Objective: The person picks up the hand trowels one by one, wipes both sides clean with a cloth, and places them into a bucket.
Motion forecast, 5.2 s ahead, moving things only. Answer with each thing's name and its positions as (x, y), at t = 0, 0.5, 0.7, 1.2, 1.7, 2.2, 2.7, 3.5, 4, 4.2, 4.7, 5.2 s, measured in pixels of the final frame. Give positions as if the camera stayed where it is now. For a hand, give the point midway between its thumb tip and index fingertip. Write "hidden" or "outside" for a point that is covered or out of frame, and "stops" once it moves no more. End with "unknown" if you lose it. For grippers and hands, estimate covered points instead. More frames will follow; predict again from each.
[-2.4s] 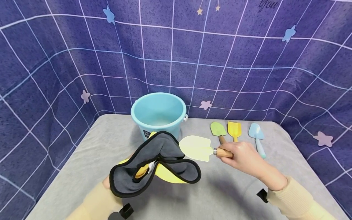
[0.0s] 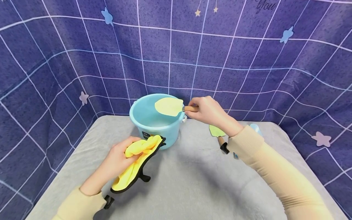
yellow and gray cleaning cloth: (138, 160) (140, 160) (140, 159) (141, 159) (144, 160) (144, 160) (144, 160) (145, 160) stops
light green trowel with wooden handle: (179, 108) (166, 108) (162, 112) (159, 119) (162, 125) (161, 126) hidden hidden hidden hidden hidden hidden
left hand: (138, 149) (139, 151) (138, 150) (139, 152) (140, 155) (141, 155) (141, 154) (141, 155) (142, 155) stops
right hand: (184, 111) (171, 110) (165, 112) (161, 119) (160, 124) (163, 122) (166, 115) (191, 113) (207, 124) (212, 128) (218, 140) (220, 142)

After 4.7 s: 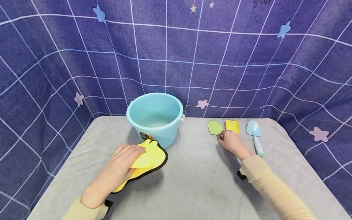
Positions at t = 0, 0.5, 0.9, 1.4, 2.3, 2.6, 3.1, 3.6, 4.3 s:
yellow and gray cleaning cloth: (144, 162) (144, 163) (145, 164) (145, 163) (141, 160) (140, 156) (146, 148) (160, 144) (180, 143)
light green trowel with wooden handle: (218, 133) (218, 133) (218, 133) (222, 133) (227, 130) (225, 130) (216, 138) (206, 146) (204, 151)
left hand: (139, 156) (141, 157) (142, 158) (140, 157) (135, 155) (133, 150) (139, 141) (155, 136) (181, 138)
right hand: (217, 138) (219, 140) (218, 140) (221, 138) (231, 134) (232, 136) (224, 144) (216, 151) (209, 154)

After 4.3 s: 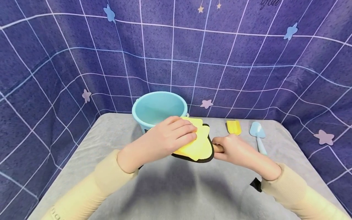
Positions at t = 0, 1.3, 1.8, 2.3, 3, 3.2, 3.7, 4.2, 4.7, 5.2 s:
yellow and gray cleaning cloth: (185, 140) (183, 146) (178, 147) (170, 149) (157, 151) (154, 151) (150, 152) (150, 149) (158, 143) (175, 142)
light green trowel with wooden handle: (209, 147) (208, 149) (207, 149) (206, 150) (208, 150) (208, 150) (208, 151) (208, 152) (206, 153) (203, 153)
left hand: (186, 135) (187, 148) (181, 149) (172, 150) (160, 152) (157, 153) (154, 152) (153, 146) (160, 140) (178, 140)

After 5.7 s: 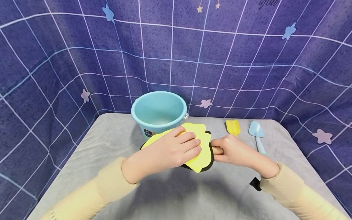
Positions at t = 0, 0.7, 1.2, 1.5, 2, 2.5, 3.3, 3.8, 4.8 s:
yellow and gray cleaning cloth: (183, 146) (183, 150) (182, 152) (179, 152) (170, 152) (163, 153) (151, 153) (148, 150) (175, 143)
left hand: (190, 145) (189, 152) (185, 155) (182, 154) (173, 154) (164, 153) (152, 152) (148, 148) (181, 140)

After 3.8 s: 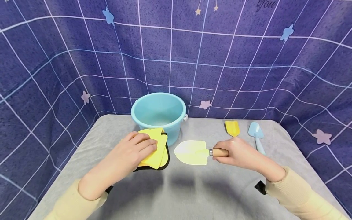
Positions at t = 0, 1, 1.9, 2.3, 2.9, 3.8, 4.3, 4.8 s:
yellow and gray cleaning cloth: (147, 151) (174, 143) (185, 149) (183, 150) (178, 150) (159, 153) (150, 158) (152, 165)
left hand: (147, 149) (180, 140) (192, 151) (189, 154) (183, 155) (166, 155) (154, 156) (151, 153)
right hand: (214, 157) (209, 157) (207, 155) (205, 155) (207, 156) (212, 156) (214, 154) (214, 154)

